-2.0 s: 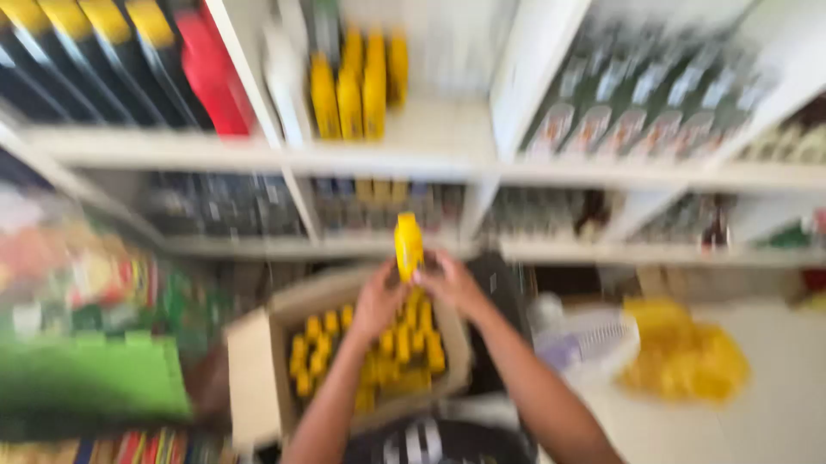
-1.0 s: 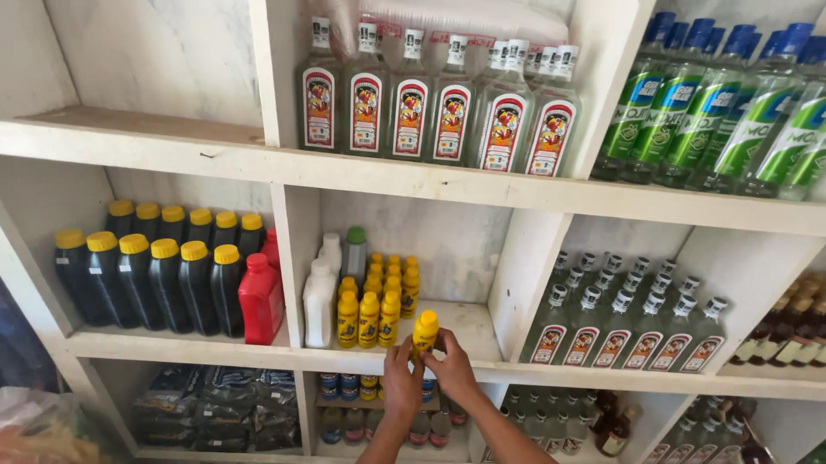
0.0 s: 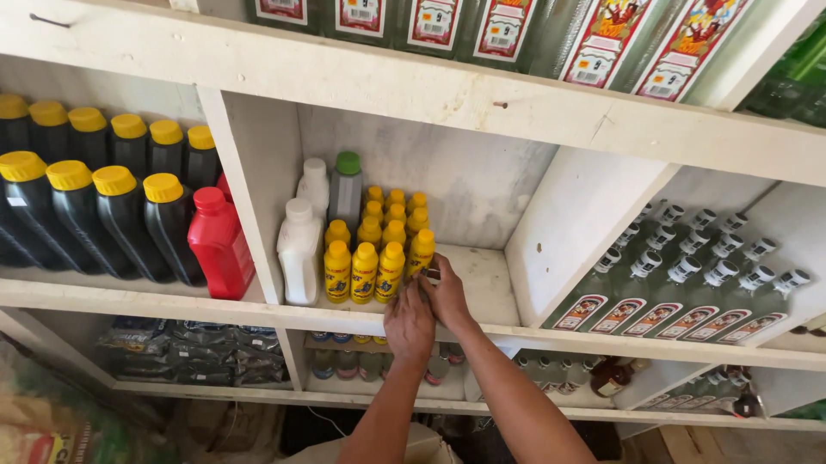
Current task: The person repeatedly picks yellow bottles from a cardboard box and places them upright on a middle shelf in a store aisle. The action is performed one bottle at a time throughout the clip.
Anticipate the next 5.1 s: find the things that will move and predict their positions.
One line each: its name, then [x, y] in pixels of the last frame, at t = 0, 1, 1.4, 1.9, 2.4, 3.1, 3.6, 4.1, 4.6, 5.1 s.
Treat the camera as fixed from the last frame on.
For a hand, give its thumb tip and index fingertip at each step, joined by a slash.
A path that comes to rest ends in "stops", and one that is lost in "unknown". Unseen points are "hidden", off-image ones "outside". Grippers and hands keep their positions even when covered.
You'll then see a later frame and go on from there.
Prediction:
left hand: [422, 295]/[414, 277] [418, 297]/[409, 276] [415, 304]/[411, 285] outside outside outside outside outside outside outside
right hand: [418, 275]/[428, 254] [412, 272]/[421, 259] [440, 378]/[442, 362] outside outside outside outside outside outside outside

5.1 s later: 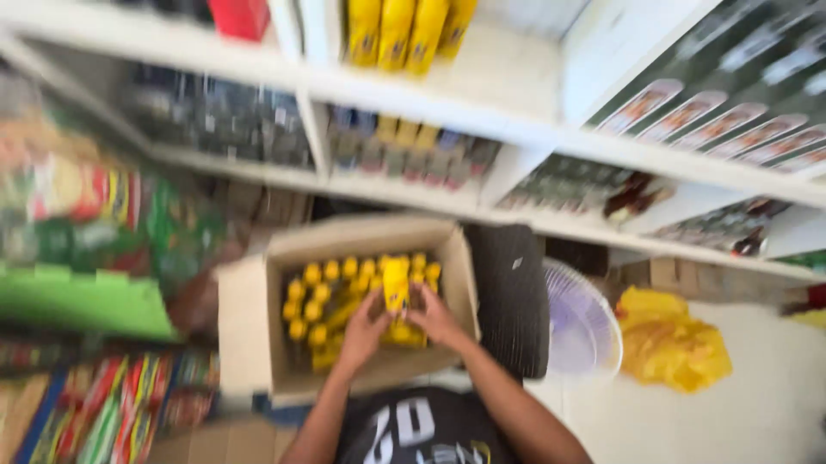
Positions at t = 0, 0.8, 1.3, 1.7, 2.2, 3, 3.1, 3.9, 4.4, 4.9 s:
small yellow bottle: [396, 285] [456, 133] [471, 52] [464, 44] stops
left hand: [392, 313]/[380, 290] [448, 162]/[444, 122] [450, 98]/[450, 62] [454, 95]/[453, 76] [457, 95]/[451, 86] [457, 95]/[449, 86] [454, 98]/[449, 82] [375, 344]/[370, 330] [393, 353]/[391, 346] [402, 332]/[399, 330]
right hand: [402, 313]/[410, 284] [454, 169]/[468, 128] [464, 81]/[491, 39] [459, 66]/[485, 33] [455, 61]/[478, 32] [455, 63]/[477, 33] [457, 64]/[483, 35] [411, 352]/[413, 346] [413, 355]/[417, 342] [422, 322]/[421, 305]

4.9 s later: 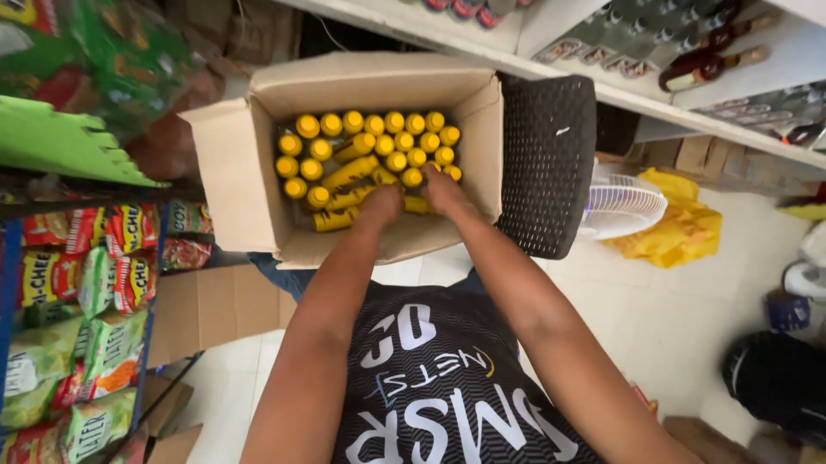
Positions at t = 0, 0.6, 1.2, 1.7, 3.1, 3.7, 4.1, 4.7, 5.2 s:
small yellow bottle: hidden [415, 179] [445, 183] [449, 162] outside outside outside outside outside
left hand: [403, 199]/[400, 196] [401, 196]/[399, 188] [440, 214]/[437, 186] [437, 198]/[430, 165] outside outside outside outside outside
right hand: [426, 190]/[426, 171] [415, 182]/[420, 169] [445, 194]/[445, 172] [440, 193]/[450, 154] outside outside outside outside [438, 183]/[452, 148]

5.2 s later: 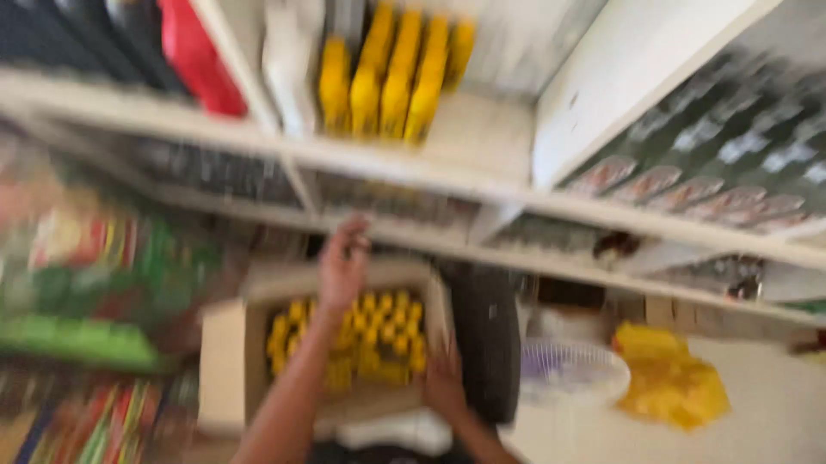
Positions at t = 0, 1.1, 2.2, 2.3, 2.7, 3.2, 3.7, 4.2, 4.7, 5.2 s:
small yellow bottle: hidden [385, 406] [377, 407] [379, 407] [382, 392] [385, 378] [387, 336] [438, 233] [503, 92] [493, 77]
left hand: [362, 245]/[360, 222] [306, 392]/[297, 388] [332, 391]/[330, 391] [335, 391]/[331, 394] [363, 391]/[366, 383] [386, 400]/[382, 382] [386, 376]/[382, 354] [429, 247]/[421, 219] [490, 135]/[482, 126] [484, 133]/[478, 108]
right hand: [417, 374]/[425, 343] [440, 390]/[448, 355] [386, 417]/[387, 402] [386, 416]/[385, 400] [378, 403]/[380, 380] [389, 395]/[387, 376] [390, 368]/[404, 337] [436, 248]/[451, 214] [494, 120]/[515, 87] [485, 102]/[504, 69]

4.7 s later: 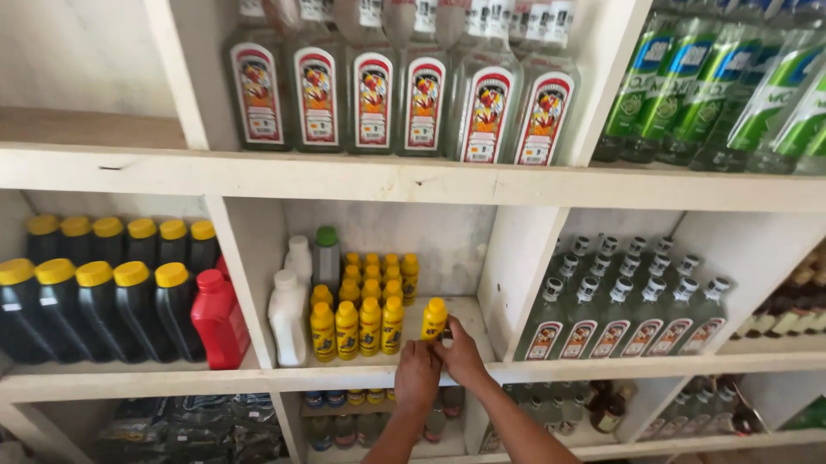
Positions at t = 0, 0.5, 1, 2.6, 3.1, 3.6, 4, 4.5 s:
small yellow bottle: [434, 321] [427, 308] [418, 293] stops
left hand: [432, 354]/[425, 348] [430, 351]/[421, 334] [426, 344]/[415, 320] [427, 445]/[423, 423] outside outside outside outside
right hand: [432, 342]/[441, 317] [425, 329]/[433, 304] [416, 314]/[423, 292] unknown

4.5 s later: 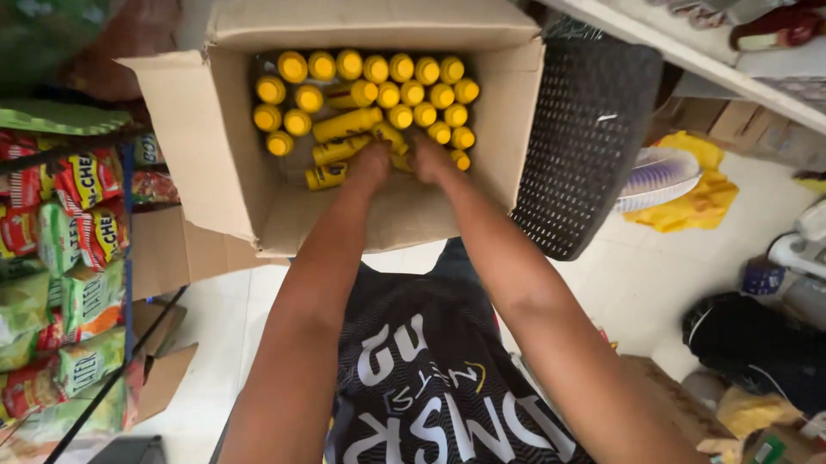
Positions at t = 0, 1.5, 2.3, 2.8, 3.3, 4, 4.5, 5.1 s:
small yellow bottle: [403, 162] [413, 213] [494, 110] outside outside outside outside outside
left hand: [384, 152]/[387, 146] [418, 227]/[395, 180] [458, 136]/[456, 65] outside outside outside outside outside
right hand: [405, 159]/[404, 141] [418, 210]/[421, 167] [471, 136]/[491, 73] outside outside outside outside outside

